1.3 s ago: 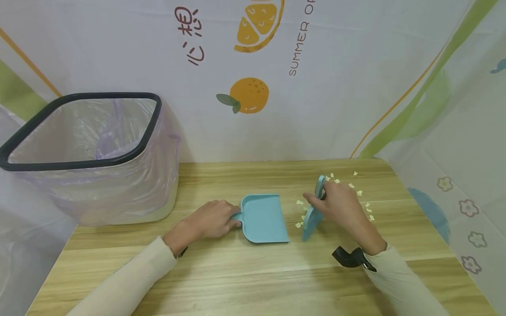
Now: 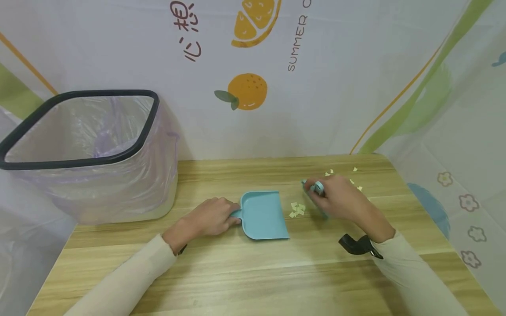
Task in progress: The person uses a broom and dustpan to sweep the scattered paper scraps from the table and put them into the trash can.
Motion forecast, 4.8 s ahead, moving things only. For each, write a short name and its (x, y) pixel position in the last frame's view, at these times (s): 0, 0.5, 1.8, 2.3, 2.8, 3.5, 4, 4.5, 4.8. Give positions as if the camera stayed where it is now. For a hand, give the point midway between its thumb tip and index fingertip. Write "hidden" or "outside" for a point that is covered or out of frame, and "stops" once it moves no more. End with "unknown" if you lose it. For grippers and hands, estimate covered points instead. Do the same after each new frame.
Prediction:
light blue hand brush: (317, 196) (314, 207) (298, 195) (286, 189) (298, 186) (285, 200) (288, 203) (270, 208) (281, 201)
yellow paper scraps: (297, 209) (297, 209) (272, 207) (272, 207) (272, 207) (265, 208) (264, 208) (257, 211) (256, 213)
right hand: (305, 193) (305, 194) (288, 180) (280, 182) (292, 175) (279, 184) (279, 188) (259, 191) (274, 185)

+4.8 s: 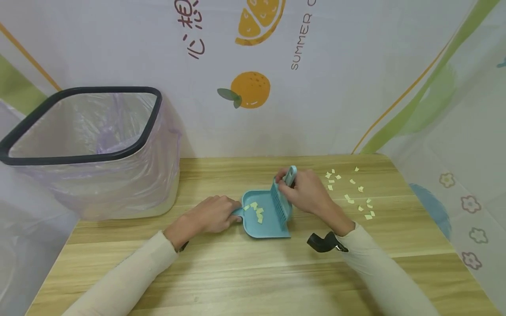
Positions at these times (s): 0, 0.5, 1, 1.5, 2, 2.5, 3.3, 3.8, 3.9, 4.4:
light blue dustpan: (263, 214) (262, 214) (262, 214) (260, 201) (258, 183) (252, 157) (207, 125) (136, 111) (122, 112) (86, 114)
light blue hand brush: (282, 200) (306, 203) stops
yellow paper scraps: (257, 212) (257, 212) (256, 211) (255, 199) (252, 182) (244, 157) (199, 127) (130, 116) (117, 117) (80, 120)
left hand: (235, 219) (234, 219) (234, 217) (231, 206) (227, 190) (213, 165) (164, 140) (94, 127) (78, 125) (39, 126)
right hand: (275, 184) (300, 186) stops

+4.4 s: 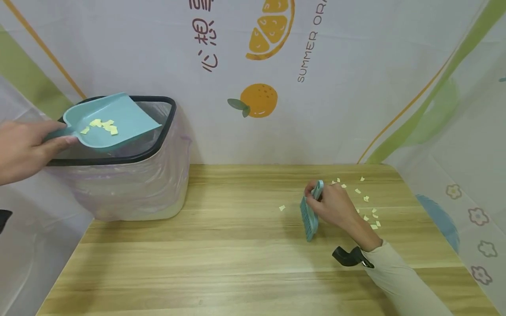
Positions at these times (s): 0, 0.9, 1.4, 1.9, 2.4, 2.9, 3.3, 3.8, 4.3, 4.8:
light blue dustpan: (108, 121) (114, 118) (98, 100) (137, 115) (171, 121) (218, 150) (244, 186) (255, 206) (258, 215) (258, 218)
left hand: (66, 131) (65, 118) (56, 123) (88, 146) (122, 148) (176, 167) (210, 193) (224, 211) (229, 216) (230, 219)

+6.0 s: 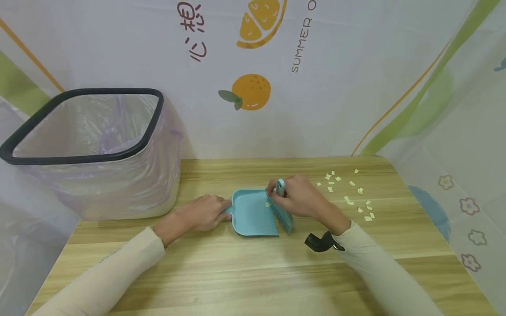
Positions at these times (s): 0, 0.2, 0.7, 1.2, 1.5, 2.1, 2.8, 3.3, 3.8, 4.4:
light blue hand brush: (281, 209) (274, 209) (301, 201) (349, 183) (364, 172) (357, 164) (333, 177) (325, 196) (352, 201) (323, 202)
yellow paper scraps: (341, 185) (341, 185) (341, 185) (341, 185) (341, 185) (336, 184) (332, 187) (322, 206) (321, 206) (308, 207)
right hand: (268, 196) (265, 196) (296, 186) (342, 168) (355, 161) (349, 166) (328, 182) (323, 198) (340, 187) (316, 185)

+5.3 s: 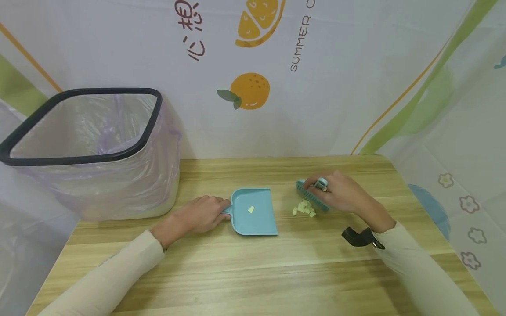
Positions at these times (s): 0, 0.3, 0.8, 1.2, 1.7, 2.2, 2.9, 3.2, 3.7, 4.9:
light blue hand brush: (313, 194) (329, 203) (314, 204) (310, 201) (302, 202) (303, 200) (296, 201) (292, 201) (284, 201) (271, 202)
yellow paper scraps: (304, 208) (304, 208) (302, 207) (292, 207) (290, 206) (285, 206) (284, 204) (282, 204) (273, 205) (257, 206)
right hand: (304, 189) (318, 187) (303, 188) (301, 185) (294, 186) (295, 183) (283, 185) (280, 185) (272, 185) (259, 186)

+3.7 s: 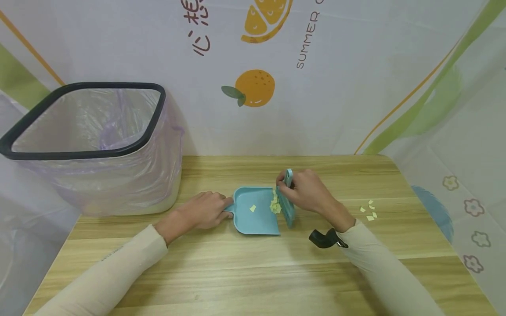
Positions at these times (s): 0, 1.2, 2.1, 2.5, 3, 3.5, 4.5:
light blue dustpan: (254, 211) (254, 211) (254, 210) (254, 211) (255, 211) (259, 199) (238, 148)
light blue hand brush: (286, 200) (274, 201) (286, 199) (299, 201) (299, 205) stops
yellow paper scraps: (275, 204) (258, 205) (248, 206) (248, 206) (249, 206) (252, 194) (228, 145)
left hand: (226, 213) (226, 213) (226, 213) (226, 213) (228, 212) (227, 201) (188, 157)
right hand: (275, 184) (262, 185) (279, 181) (293, 183) (292, 187) stops

